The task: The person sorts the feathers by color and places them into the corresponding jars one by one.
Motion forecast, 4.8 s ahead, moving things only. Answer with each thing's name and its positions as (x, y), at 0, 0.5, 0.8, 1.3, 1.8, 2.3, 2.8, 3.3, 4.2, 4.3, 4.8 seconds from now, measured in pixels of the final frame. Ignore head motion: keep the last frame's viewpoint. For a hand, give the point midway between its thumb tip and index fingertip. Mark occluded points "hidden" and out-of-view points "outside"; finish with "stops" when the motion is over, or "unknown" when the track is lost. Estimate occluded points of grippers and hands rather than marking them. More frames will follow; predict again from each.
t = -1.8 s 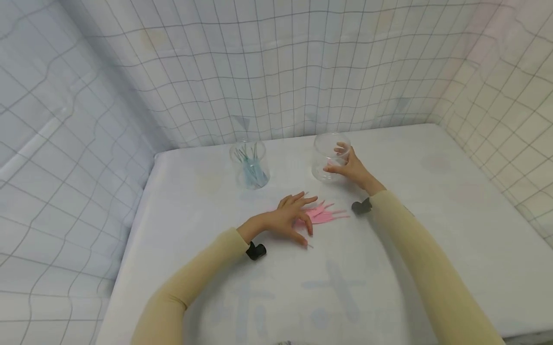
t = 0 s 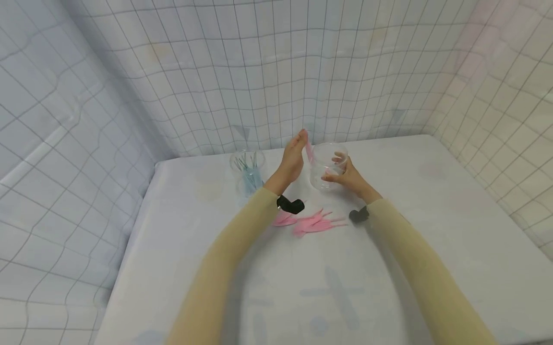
pink feather: (309, 150) (318, 147) (321, 176) (321, 176) (321, 176) (321, 176) (321, 176) (321, 176) hidden hidden hidden
pink feather: (289, 213) (289, 213) (289, 213) (289, 213) (289, 213) (288, 212) (297, 182) (316, 157) (321, 175) stops
left hand: (297, 132) (304, 132) (301, 145) (296, 186) (294, 206) (293, 202) (302, 168) (315, 138) (309, 151) (307, 157) (298, 199)

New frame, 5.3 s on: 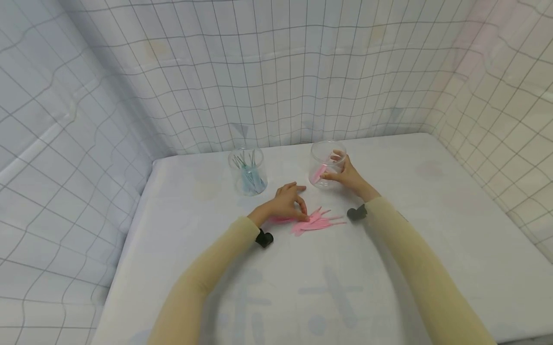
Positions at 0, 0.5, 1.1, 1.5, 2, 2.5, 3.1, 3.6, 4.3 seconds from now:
pink feather: (284, 219) (287, 219) (288, 221) (286, 223) (287, 211) (300, 183) (327, 139) (325, 164) (325, 164)
left hand: (297, 217) (297, 216) (297, 215) (299, 215) (301, 199) (305, 159) (306, 116) (295, 153) (294, 219)

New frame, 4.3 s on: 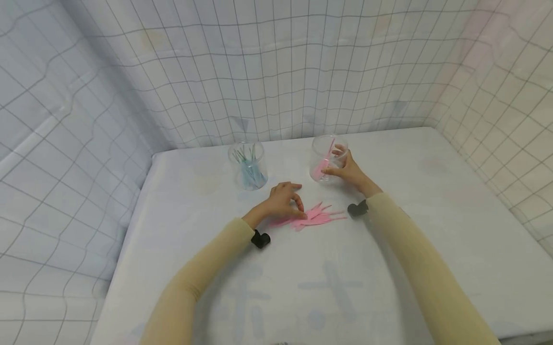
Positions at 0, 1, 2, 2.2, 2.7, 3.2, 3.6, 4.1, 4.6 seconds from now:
pink feather: (283, 222) (287, 214) (323, 136) (324, 134) (321, 169) hidden hidden hidden hidden
left hand: (295, 215) (295, 210) (316, 118) (314, 114) (302, 138) (304, 179) (315, 205) (312, 211) (309, 211)

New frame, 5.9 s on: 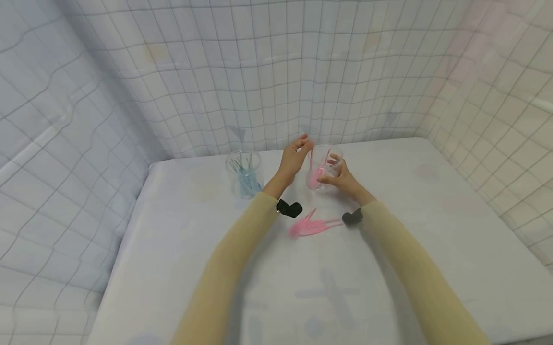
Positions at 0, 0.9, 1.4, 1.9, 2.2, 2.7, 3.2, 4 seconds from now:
pink feather: (302, 223) (302, 223) (302, 223) (302, 223) (302, 223) (299, 225) (299, 218) (311, 168)
left hand: (305, 144) (300, 147) (295, 176) (307, 215) (304, 216) (302, 214) (303, 204) (305, 147)

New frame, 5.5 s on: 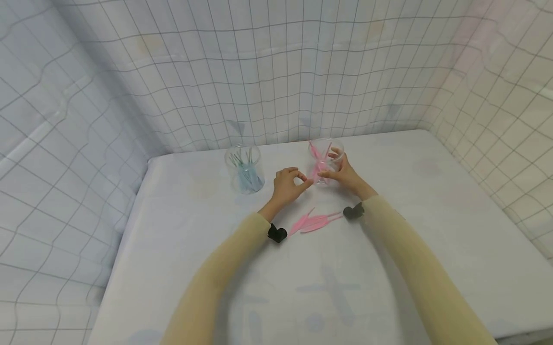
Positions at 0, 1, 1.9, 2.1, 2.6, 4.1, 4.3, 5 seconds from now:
pink feather: (300, 223) (299, 221) (298, 211) (301, 196) (321, 137) (320, 169) hidden hidden
left hand: (301, 181) (300, 210) (300, 193) (300, 173) (308, 117) (322, 219) (322, 221) (318, 215)

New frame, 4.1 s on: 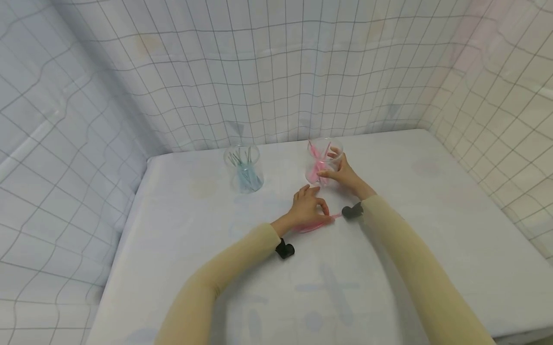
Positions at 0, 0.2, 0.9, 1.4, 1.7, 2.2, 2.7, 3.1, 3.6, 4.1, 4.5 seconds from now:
pink feather: hidden hidden (305, 220) (299, 207) (299, 186) (317, 141) (318, 154) (317, 158) stops
left hand: (321, 218) (320, 220) (316, 214) (306, 190) (301, 160) (307, 115) (307, 123) (292, 147) (320, 204) (320, 219) (317, 216)

